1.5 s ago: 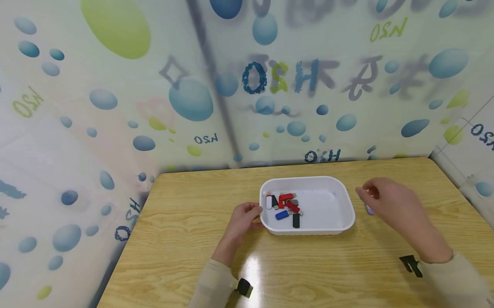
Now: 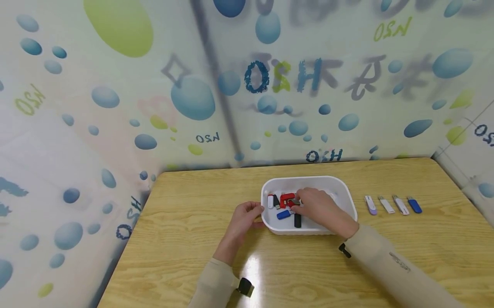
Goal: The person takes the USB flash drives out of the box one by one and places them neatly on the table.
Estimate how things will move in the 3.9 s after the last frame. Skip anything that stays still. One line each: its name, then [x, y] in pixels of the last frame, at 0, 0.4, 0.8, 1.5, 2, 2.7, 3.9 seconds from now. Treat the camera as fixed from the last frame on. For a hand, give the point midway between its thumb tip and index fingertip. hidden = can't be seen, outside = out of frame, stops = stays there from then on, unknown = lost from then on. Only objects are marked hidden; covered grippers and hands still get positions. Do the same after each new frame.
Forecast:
red USB flash drive: [292, 204] [292, 204] [293, 205] [311, 193] [354, 189] [394, 213] [398, 232]
right hand: [291, 207] [289, 210] [289, 210] [307, 199] [349, 196] [392, 220] [400, 227]

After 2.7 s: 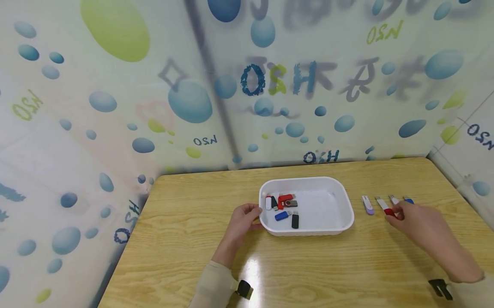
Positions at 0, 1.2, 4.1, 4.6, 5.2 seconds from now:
red USB flash drive: [390, 212] [395, 231] hidden [421, 201] [422, 202]
right hand: [388, 219] [397, 226] unknown

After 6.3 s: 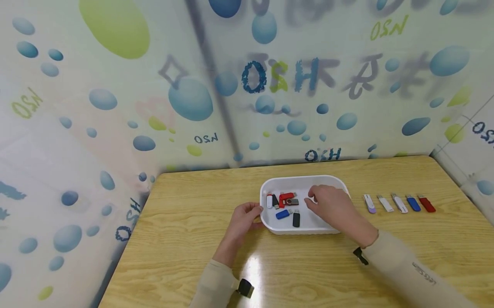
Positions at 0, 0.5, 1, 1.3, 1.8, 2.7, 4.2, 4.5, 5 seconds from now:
black USB flash drive: [296, 219] [296, 219] [295, 219] [295, 213] [298, 207] [330, 193] [382, 216] [380, 219] [378, 221]
right hand: [304, 202] [291, 217] [290, 218] [291, 216] [294, 212] [325, 198] [377, 219] [375, 222] [375, 227]

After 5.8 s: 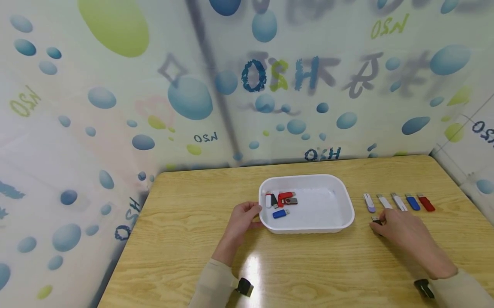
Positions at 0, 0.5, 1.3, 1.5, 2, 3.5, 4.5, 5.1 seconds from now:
dark red and silver swivel USB drive: [290, 201] [290, 201] [290, 201] [290, 201] [291, 200] [297, 197] [329, 191] [353, 191]
right hand: [375, 227] [366, 203] [297, 203] [291, 202] [287, 202] [292, 201] [322, 197] [344, 195]

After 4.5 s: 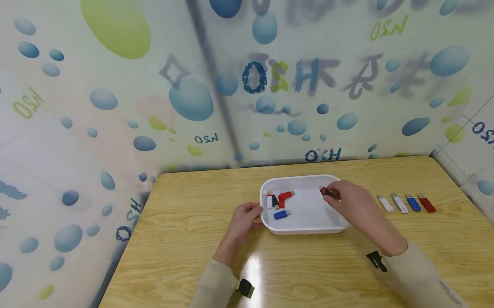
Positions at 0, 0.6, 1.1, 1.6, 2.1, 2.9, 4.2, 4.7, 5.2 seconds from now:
dark red and silver swivel USB drive: [330, 192] [353, 191] [376, 195] [390, 202] [397, 215] [397, 224] stops
right hand: [322, 198] [344, 196] [367, 199] [382, 207] [390, 222] [394, 230] [376, 207] [315, 205] [282, 211]

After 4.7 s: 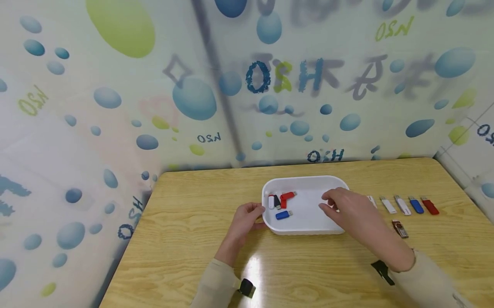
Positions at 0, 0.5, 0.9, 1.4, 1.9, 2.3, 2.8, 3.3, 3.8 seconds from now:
blue USB flash drive: [283, 215] [283, 215] [281, 215] [281, 215] [282, 213] [295, 203] [330, 198] [369, 201] [398, 203]
right hand: [318, 205] [284, 211] [276, 216] [276, 217] [279, 217] [290, 208] [325, 204] [365, 207] [395, 208]

